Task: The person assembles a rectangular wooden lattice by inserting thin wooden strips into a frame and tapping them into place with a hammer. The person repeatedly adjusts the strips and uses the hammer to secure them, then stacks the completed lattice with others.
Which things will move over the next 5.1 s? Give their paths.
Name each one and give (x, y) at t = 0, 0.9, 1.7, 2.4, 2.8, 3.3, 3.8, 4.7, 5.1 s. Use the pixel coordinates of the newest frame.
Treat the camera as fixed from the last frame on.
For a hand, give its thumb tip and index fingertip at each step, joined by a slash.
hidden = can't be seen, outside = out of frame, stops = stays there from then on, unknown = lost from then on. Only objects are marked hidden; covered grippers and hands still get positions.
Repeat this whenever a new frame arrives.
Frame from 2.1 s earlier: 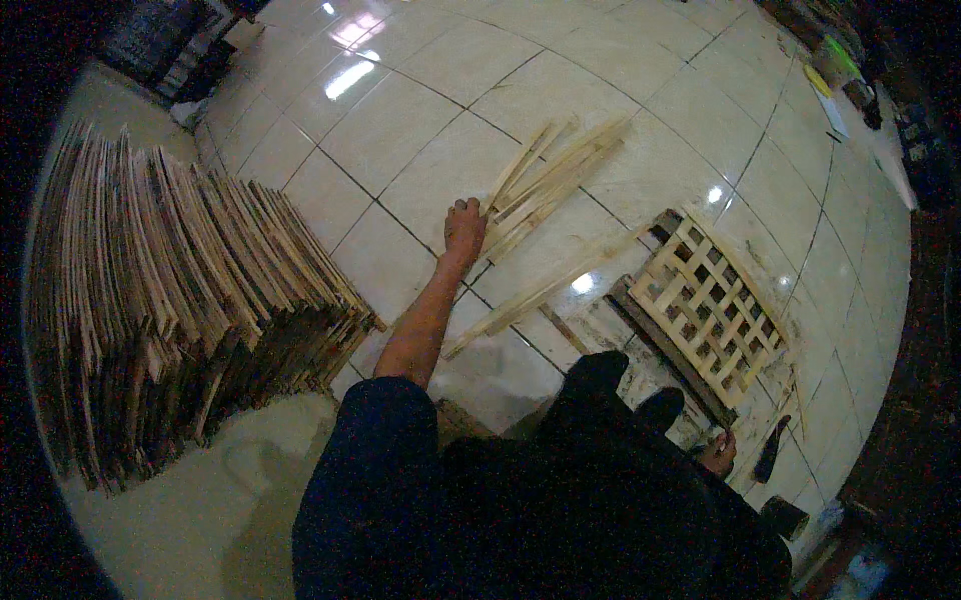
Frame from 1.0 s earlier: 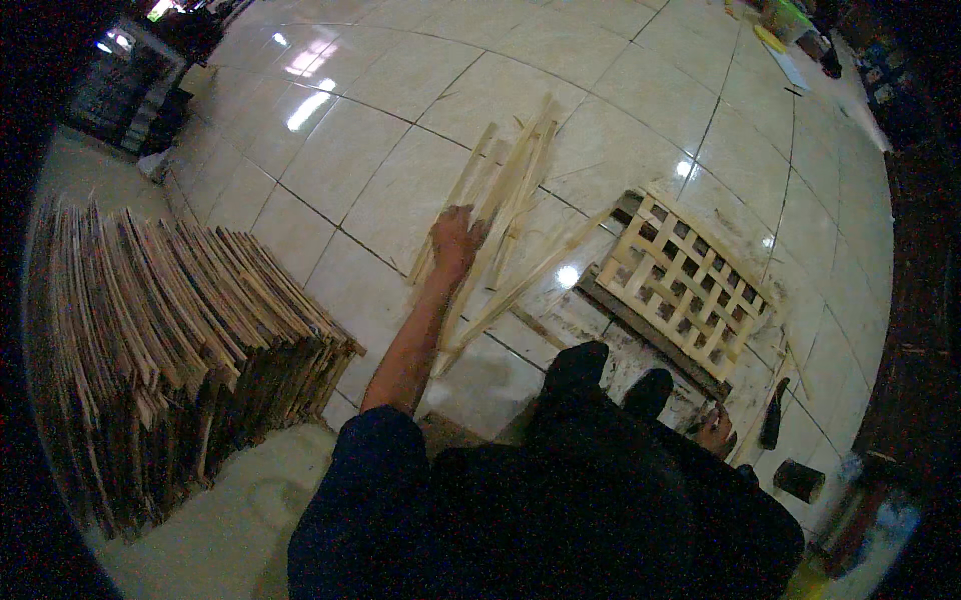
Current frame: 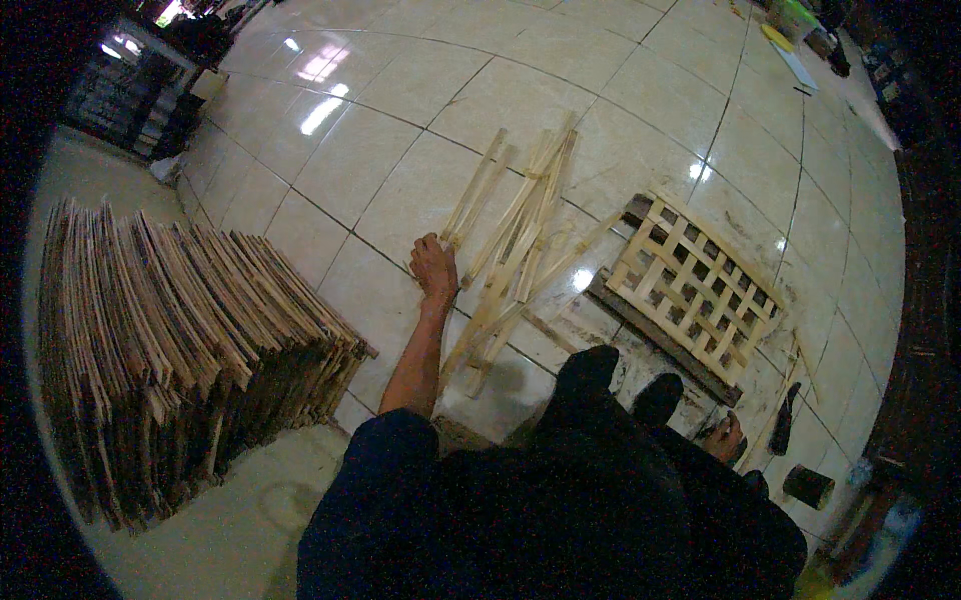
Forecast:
thin bamboo strip: (470, 214) (689, 365) (656, 348) (671, 341) (652, 334) stops
left hand: (452, 249)/(438, 240) (589, 335)/(586, 327) (616, 239)/(609, 243) (618, 247)/(606, 256) (615, 246)/(607, 249) (614, 255)/(608, 258) (624, 258)/(616, 263) (621, 255)/(611, 260) (618, 254)/(608, 260)
right hand: (729, 418)/(735, 413) (735, 383)/(728, 374) (728, 399)/(722, 396) (750, 387)/(751, 385) (744, 356)/(739, 357) (742, 362)/(736, 364) (744, 368)/(739, 368) (742, 365)/(738, 366) (738, 361)/(733, 360)

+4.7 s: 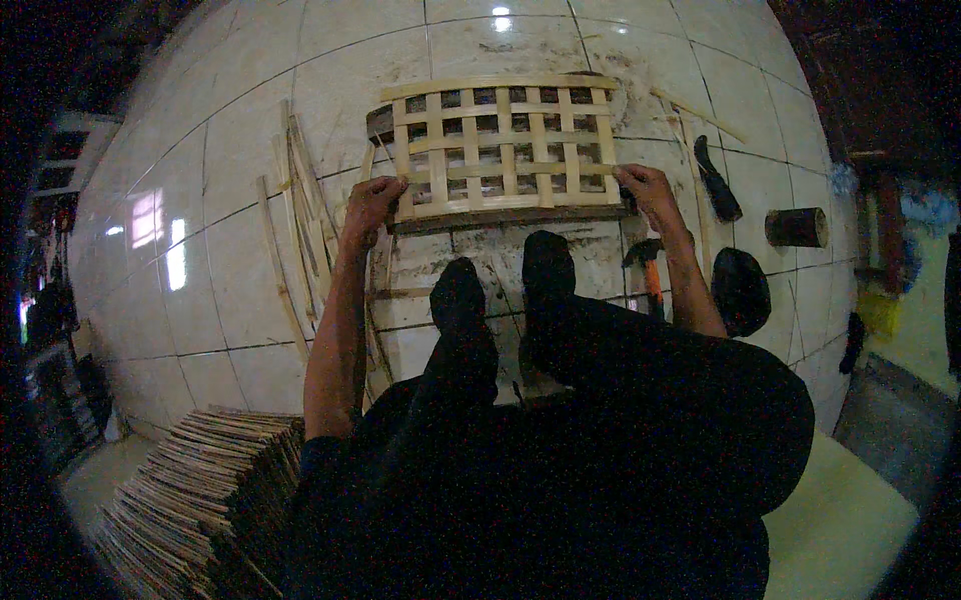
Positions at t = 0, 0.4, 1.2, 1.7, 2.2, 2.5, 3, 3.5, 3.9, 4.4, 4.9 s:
bunch of loose bamboo strips: (308, 217) (308, 217) (308, 217) (308, 217) (308, 217) (306, 226) (299, 234) (302, 229) (291, 237) (279, 243) (274, 242)
left hand: (405, 181)/(405, 191) (405, 181)/(404, 192) (401, 184)/(404, 192) (377, 185)/(382, 190) (302, 257)/(285, 254) (310, 263)/(302, 261) (317, 253)/(308, 255) (308, 252)/(300, 257) (316, 253)/(295, 250) (300, 274)/(287, 271) (281, 276)/(267, 273)

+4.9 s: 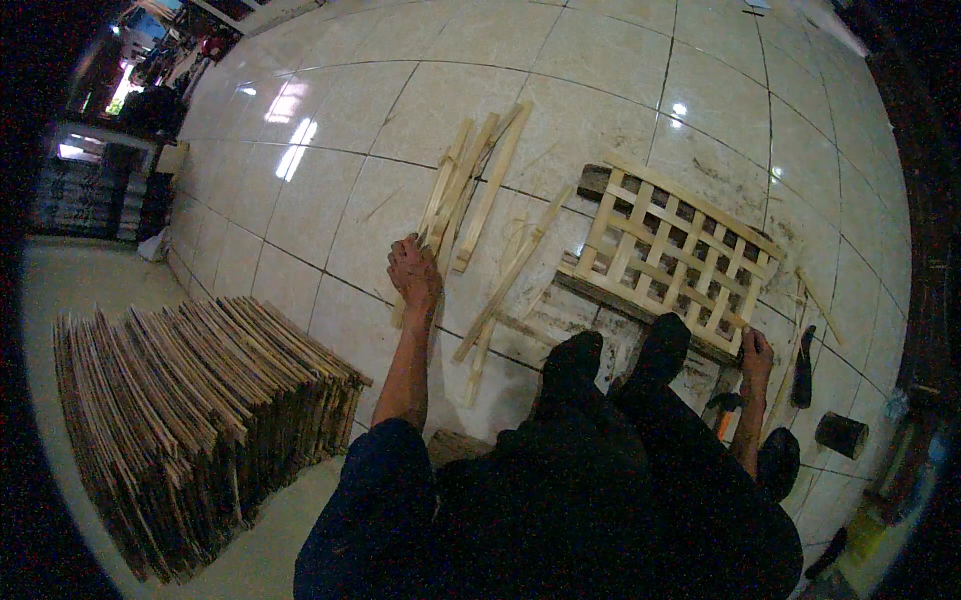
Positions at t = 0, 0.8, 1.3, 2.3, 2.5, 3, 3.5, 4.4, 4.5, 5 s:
wide flat bamboo strip: (491, 186) (488, 182) (499, 209) (684, 316) (685, 317) (682, 321) (680, 321) (650, 308) (651, 308) (657, 312)
left hand: (425, 246)/(413, 236) (475, 252)/(462, 247) (472, 242)/(468, 217) (590, 278)/(602, 263) (594, 278)/(607, 262) (587, 285)/(598, 266) (586, 281)/(598, 265) (553, 234)/(552, 224) (552, 239)/(550, 236) (558, 259)/(557, 254)
right hand: (746, 329)/(745, 329) (747, 328)/(741, 328) (766, 326)/(764, 323) (740, 349)/(740, 345) (742, 347)/(741, 342) (740, 353)/(738, 350) (738, 352)/(734, 348) (739, 356)/(736, 350) (742, 357)/(741, 351) (748, 355)/(745, 350)

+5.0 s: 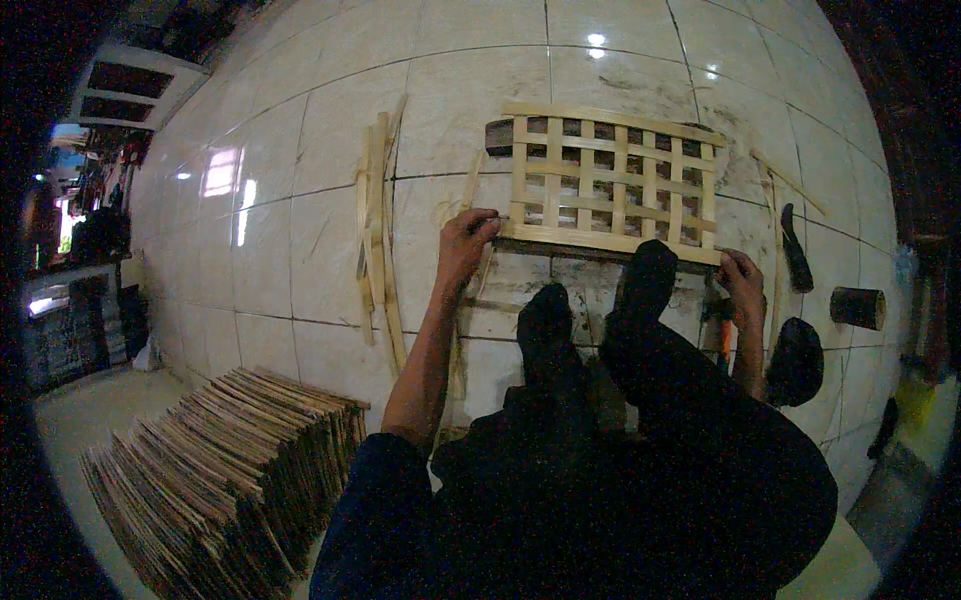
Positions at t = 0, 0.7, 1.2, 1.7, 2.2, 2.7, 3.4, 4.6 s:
wide flat bamboo strip: (610, 242) (614, 225) (551, 68) (604, 214) (624, 225) (617, 240) stops
left hand: (495, 225)/(494, 220) (491, 197)/(491, 200) (572, 55)/(556, 17) (616, 224)/(647, 195) (557, 224)/(566, 200) (555, 241)/(568, 219) stops
right hand: (727, 256)/(724, 253) (735, 249)/(730, 247) (711, 213)/(701, 205) (720, 225)/(707, 221) (731, 240)/(725, 236) (716, 254)/(714, 252) stops

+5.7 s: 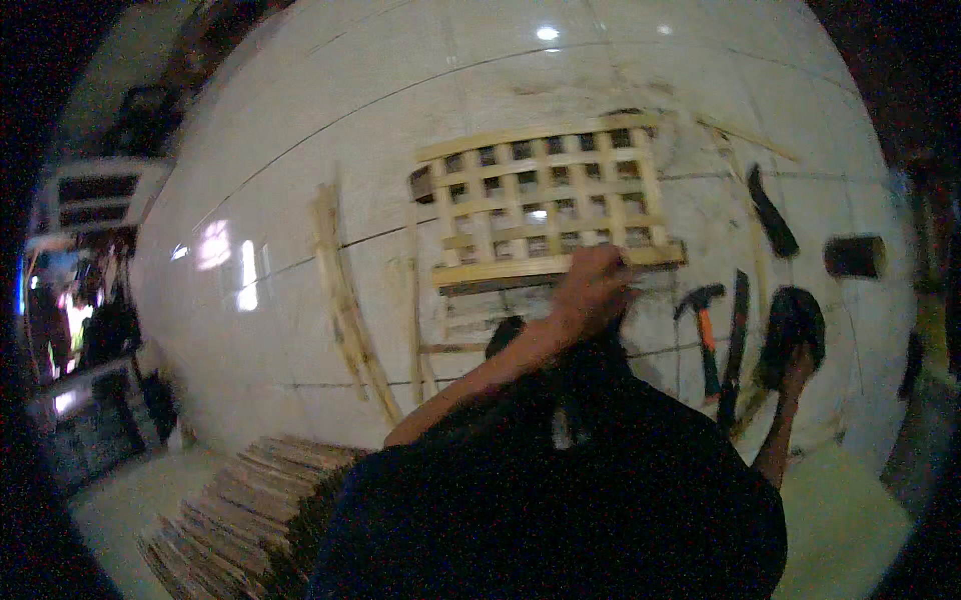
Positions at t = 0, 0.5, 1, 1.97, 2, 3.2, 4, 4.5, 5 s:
claw hammer with orange and black handle: (706, 330) (706, 330) (706, 330) (702, 336) (701, 335) (691, 309) (687, 294) (681, 288) (678, 283)
left hand: (625, 296)/(635, 270) (643, 279)/(650, 250) (641, 277)/(647, 248) (642, 256)/(641, 251) (644, 256)/(643, 251) (651, 259)/(648, 248) (651, 261)/(651, 245) (635, 265)/(634, 252) (635, 261)/(635, 249)
right hand: (800, 347)/(803, 349) (804, 331)/(807, 332) (800, 332)/(803, 328) (698, 361)/(710, 347) (698, 361)/(710, 348) (691, 338)/(691, 328) (687, 317)/(687, 317) (683, 313)/(682, 314) (679, 309)/(683, 306)

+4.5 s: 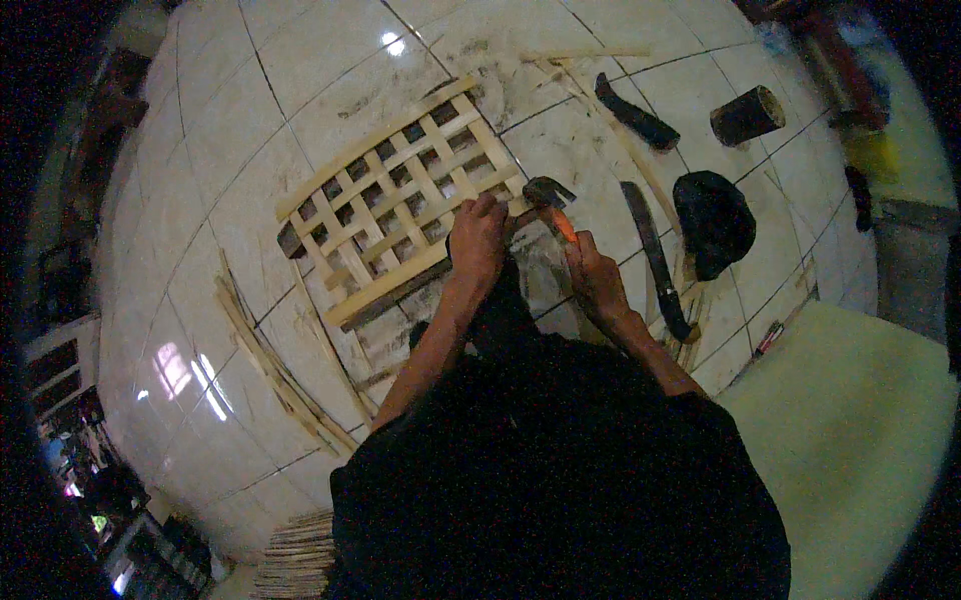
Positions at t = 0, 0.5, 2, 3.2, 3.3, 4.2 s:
claw hammer with orange and black handle: (563, 225) (558, 221) (625, 238) stops
wide flat bamboo strip: (431, 256) (431, 256) (449, 248) (451, 246) (451, 246) (437, 258)
left hand: (509, 223)/(503, 212) (507, 219)/(501, 209) (360, 322)/(341, 304) (351, 312)/(343, 303) (350, 312)/(341, 302) (447, 275)/(443, 266)
right hand: (572, 248)/(576, 248) (566, 245)/(572, 241) (718, 219)/(724, 216) (730, 208)/(734, 211) (731, 210)/(735, 213) (453, 254)/(449, 268)

